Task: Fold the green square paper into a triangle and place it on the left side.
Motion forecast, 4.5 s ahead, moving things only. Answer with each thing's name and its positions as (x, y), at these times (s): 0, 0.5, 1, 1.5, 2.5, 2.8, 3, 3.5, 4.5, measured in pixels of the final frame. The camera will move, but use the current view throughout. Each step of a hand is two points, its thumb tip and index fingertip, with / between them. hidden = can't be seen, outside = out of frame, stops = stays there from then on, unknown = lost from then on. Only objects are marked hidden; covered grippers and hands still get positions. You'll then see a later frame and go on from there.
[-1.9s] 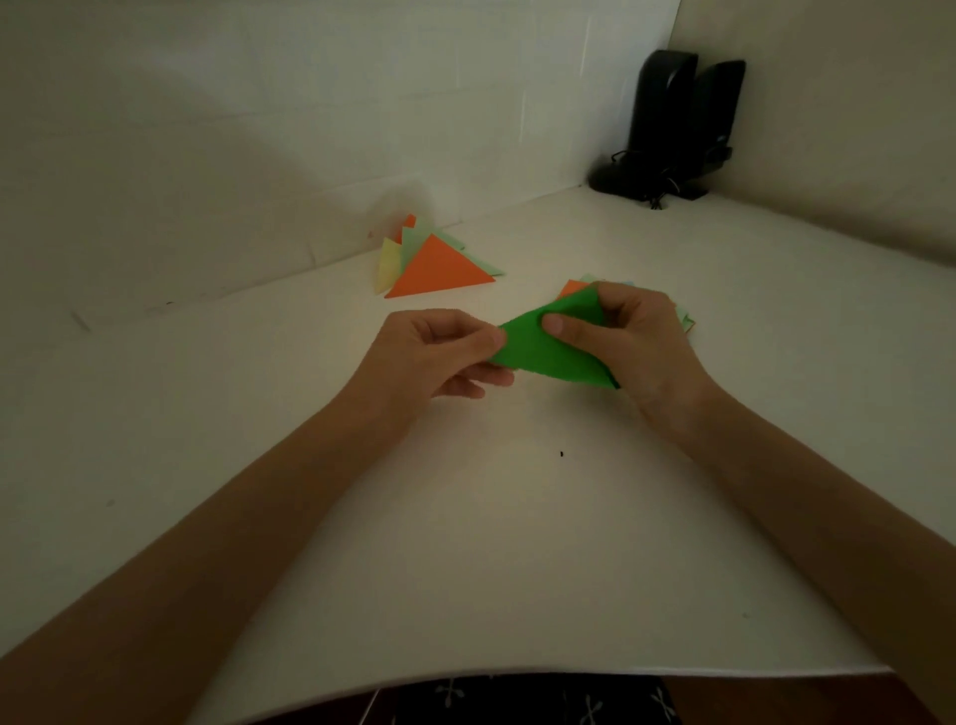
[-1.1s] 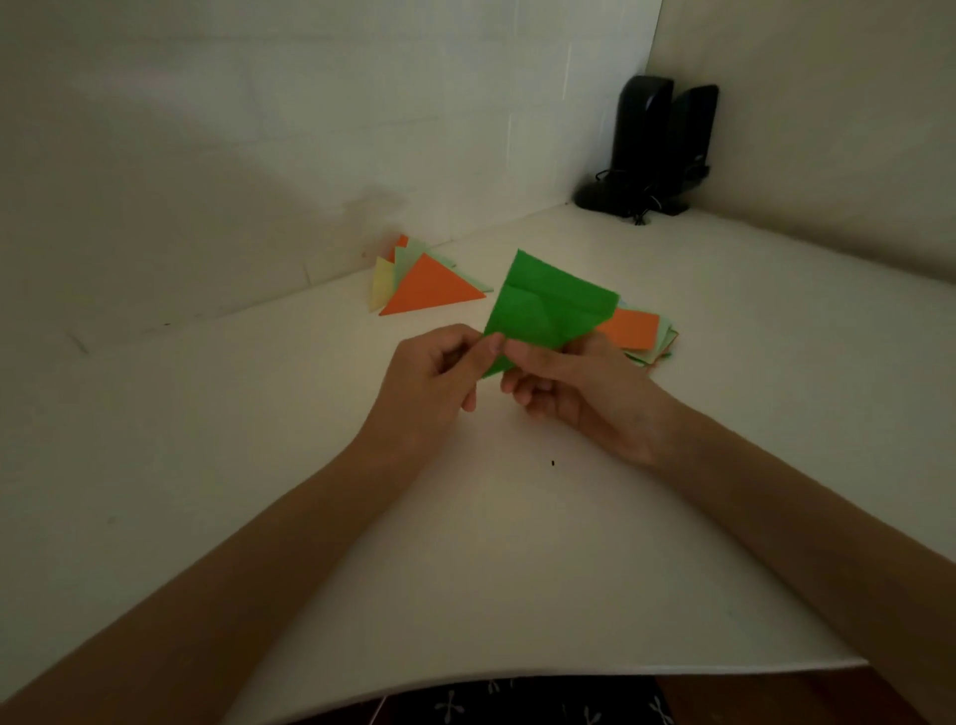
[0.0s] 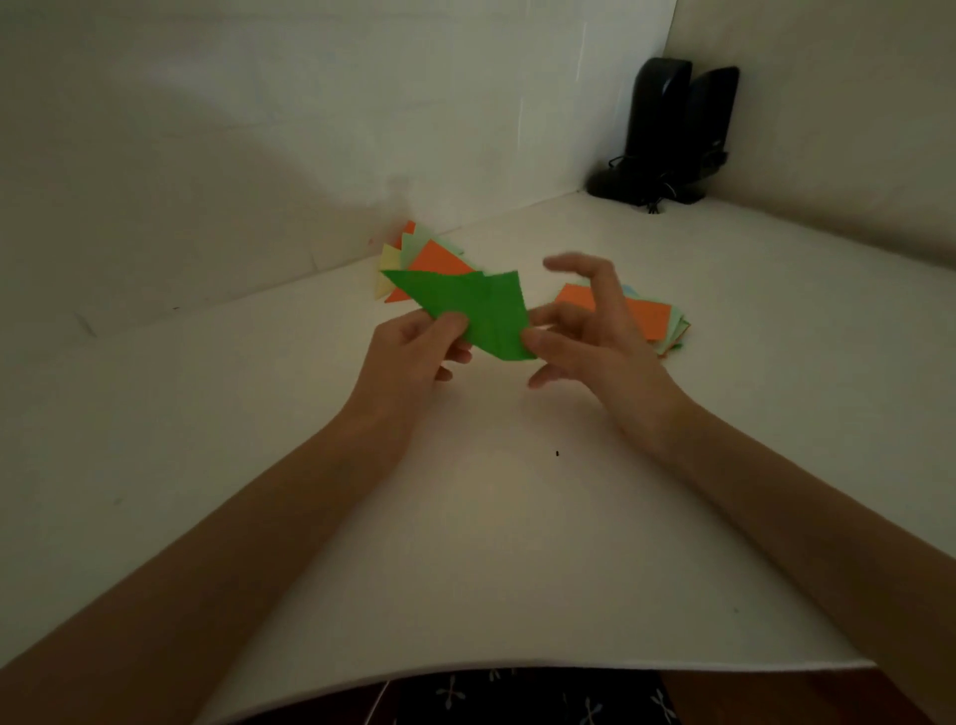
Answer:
green square paper: (478, 305) (491, 281) (514, 282) (511, 291) (543, 304) (531, 292) (533, 301) (532, 308) (546, 320)
left hand: (458, 317)/(471, 331) (485, 330)/(494, 323) (503, 338)/(504, 333) (495, 352)/(502, 345) (493, 339)/(510, 345) (482, 331)/(499, 334) (484, 333)/(500, 323) (498, 348)/(502, 340) (494, 331)/(509, 347)
right hand: (527, 340)/(537, 281) (522, 331)/(516, 317) (516, 336)/(535, 313) (514, 338)/(536, 299) (528, 323)/(564, 274) (535, 321)/(561, 262) (532, 324)/(536, 329) (539, 315)/(559, 284) (555, 303)/(552, 313)

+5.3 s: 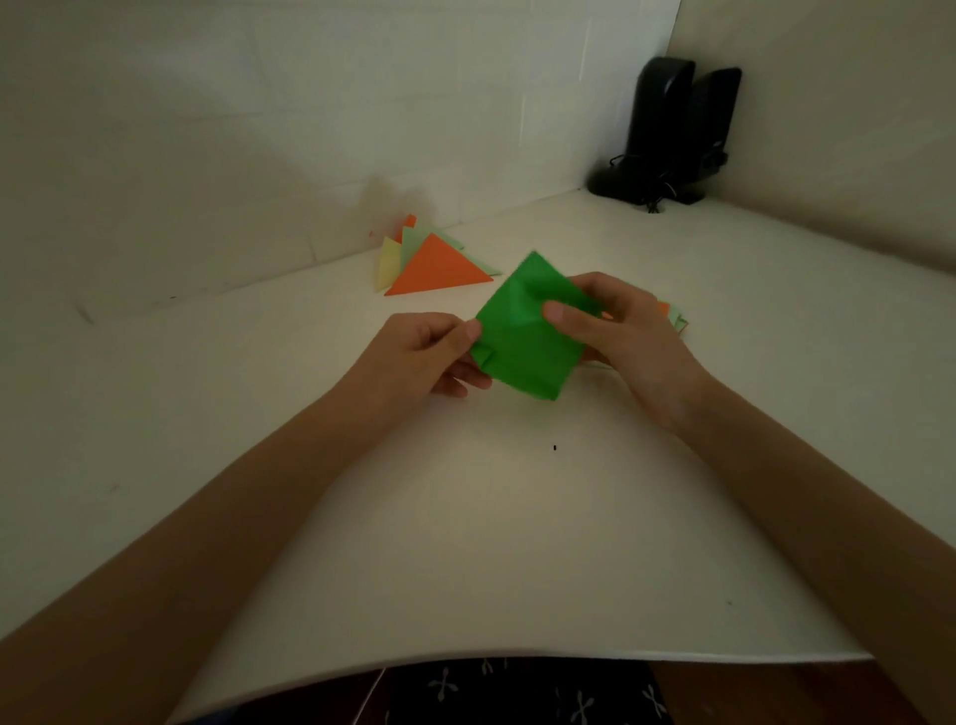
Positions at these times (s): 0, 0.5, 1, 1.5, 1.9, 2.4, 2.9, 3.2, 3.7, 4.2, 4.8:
green square paper: (530, 327) (525, 317) (524, 276) (523, 279) (507, 280) (522, 291) (524, 322) (522, 294) (487, 352) (474, 355) (459, 365)
left hand: (476, 323)/(492, 351) (471, 327)/(486, 325) (480, 323)/(494, 308) (491, 336)/(500, 320) (453, 316)/(470, 296) (491, 321)/(498, 325) (481, 330)/(494, 330) (477, 314)/(483, 329) (475, 354)/(449, 342) (449, 404)/(452, 398) (432, 416)/(430, 400)
right hand: (543, 308)/(540, 301) (578, 298)/(575, 249) (530, 316)/(530, 307) (549, 305)/(573, 275) (564, 322)/(570, 242) (534, 309)/(539, 307) (536, 316)/(542, 314) (534, 294)/(528, 302) (493, 350)/(538, 360) (522, 332)/(562, 322) (441, 346)/(479, 350)

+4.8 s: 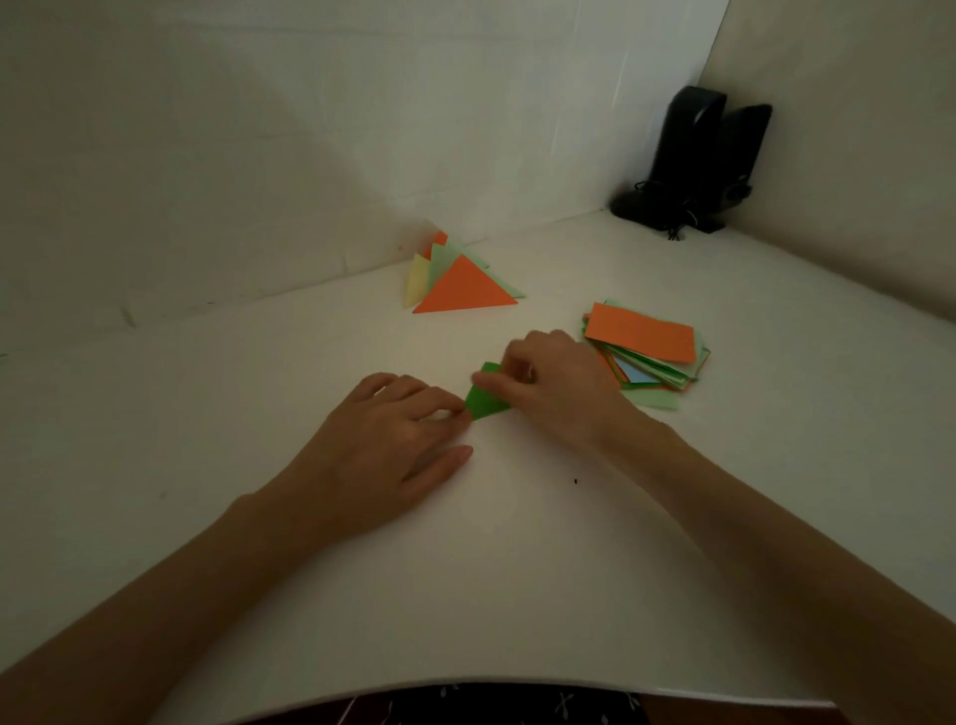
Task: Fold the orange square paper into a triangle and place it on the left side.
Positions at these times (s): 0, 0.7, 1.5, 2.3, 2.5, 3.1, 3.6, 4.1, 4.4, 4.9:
green square paper: (487, 393) (461, 290) (465, 303) stops
orange square paper: (641, 333) (636, 328) (514, 353) (551, 365) (562, 361) (568, 355) (563, 361) (556, 334) (551, 348) (523, 322)
left hand: (461, 443)/(456, 423) (473, 349)/(441, 322) (478, 338)/(506, 333) (502, 368)/(520, 333) (504, 363)/(515, 347) (499, 355)/(506, 338) (518, 373)/(514, 386) (511, 354)/(507, 374) (511, 359)/(500, 372) (516, 349)/(530, 361)
right hand: (470, 373)/(505, 377) (606, 348)/(624, 344) (520, 379)/(517, 385) (537, 362)/(544, 342) (544, 355)/(548, 341) (553, 349)/(557, 337) (550, 338)/(560, 353) (544, 357)/(551, 381) (566, 356)/(578, 379) (537, 354)/(537, 373)

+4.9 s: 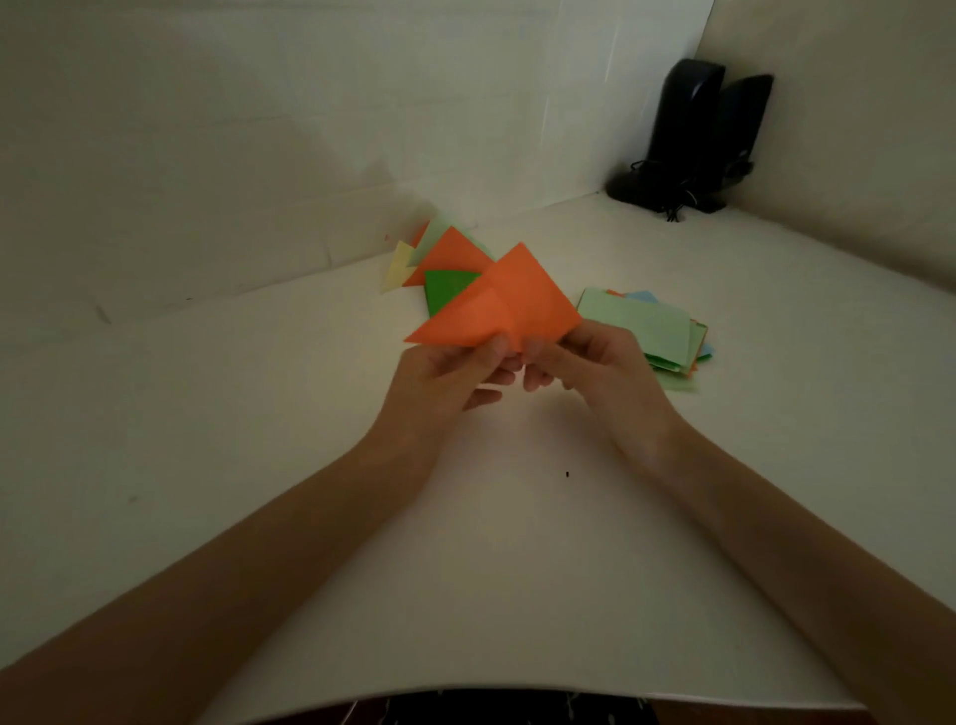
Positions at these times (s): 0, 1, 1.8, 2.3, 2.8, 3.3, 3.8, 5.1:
orange square paper: (502, 306) (502, 314) (521, 315) (528, 317) (547, 340) (552, 374) (554, 376) (553, 407)
left hand: (502, 337)/(517, 349) (488, 343)/(493, 342) (496, 354)/(504, 349) (490, 356)/(506, 360) (502, 366)/(520, 377) (509, 415)/(515, 412) (506, 419)/(506, 413) (520, 401)/(526, 382)
right hand: (525, 341)/(524, 362) (516, 362)/(514, 355) (521, 358)/(550, 313) (519, 365)/(514, 349) (535, 341)/(566, 293) (539, 367)/(563, 326) (574, 348)/(590, 327) (559, 383)/(536, 373)

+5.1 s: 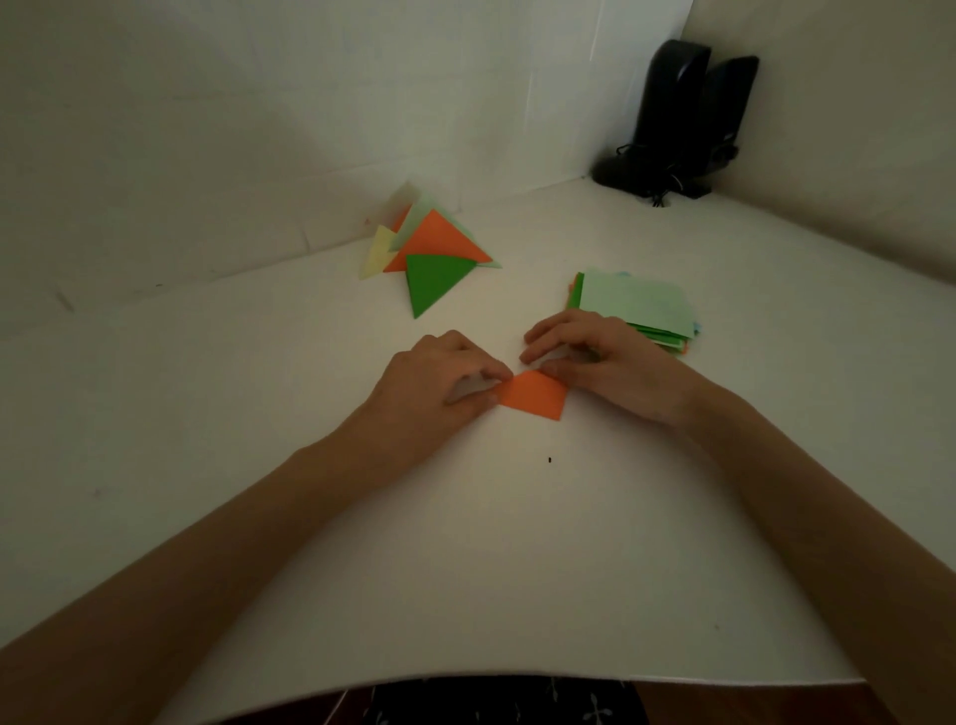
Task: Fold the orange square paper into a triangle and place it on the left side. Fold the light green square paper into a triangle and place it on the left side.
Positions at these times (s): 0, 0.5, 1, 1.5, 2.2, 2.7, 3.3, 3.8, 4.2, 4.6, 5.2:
orange square paper: (536, 393) (545, 370) (523, 342) (538, 353) (505, 324) (511, 342) (494, 368) (488, 377) (455, 308) (442, 266) (433, 268)
light green square paper: (636, 302) (636, 302) (636, 302) (636, 302) (636, 302) (636, 302) (636, 302) (636, 302) (626, 283) (612, 293) (465, 271)
left hand: (502, 387)/(509, 368) (481, 371)/(480, 368) (471, 340)/(464, 346) (501, 371)/(496, 355) (470, 322)/(483, 328) (477, 345)/(470, 371) (446, 380)/(443, 373) (461, 423)/(469, 399) (455, 357)/(439, 327) (460, 310)/(435, 283) (452, 296)/(491, 314)
right hand: (542, 369)/(519, 359) (534, 351)/(532, 349) (549, 304)/(548, 324) (537, 307)/(532, 330) (518, 317)/(513, 327) (505, 349)/(515, 342) (535, 354)/(533, 331) (454, 347)/(496, 321) (581, 315)/(606, 296) (590, 313)/(594, 329) (494, 352)/(482, 336)

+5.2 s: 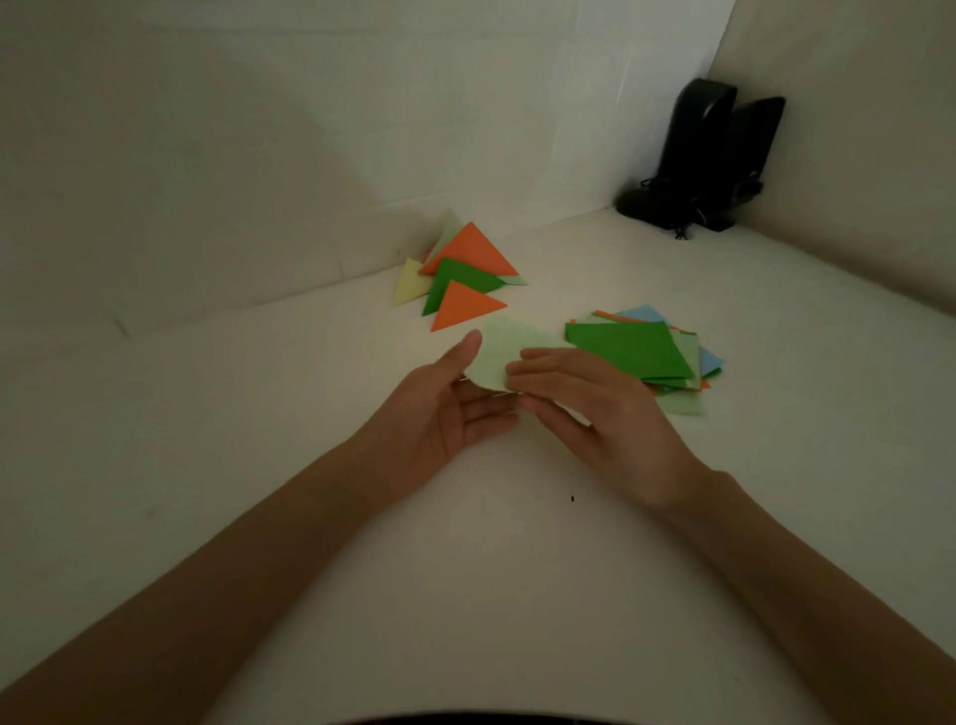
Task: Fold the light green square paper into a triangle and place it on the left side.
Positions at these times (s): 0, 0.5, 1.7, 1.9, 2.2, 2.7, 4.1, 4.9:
light green square paper: (511, 347) (522, 352) (536, 383) (536, 381) (533, 400) (526, 393) (546, 376) (548, 360)
left hand: (483, 338)/(518, 353) (495, 378)/(521, 364) (508, 371)/(524, 324) (508, 376)/(525, 335) (508, 378)/(509, 373) (495, 368)/(498, 362) (506, 370)/(509, 380) (499, 361)/(501, 378)
right hand: (522, 393)/(509, 375) (520, 399)/(510, 390) (556, 366)/(560, 351) (551, 369)/(565, 364) (537, 389)/(557, 377) (533, 400)/(540, 405) (564, 372)/(566, 371) (566, 360)/(576, 381)

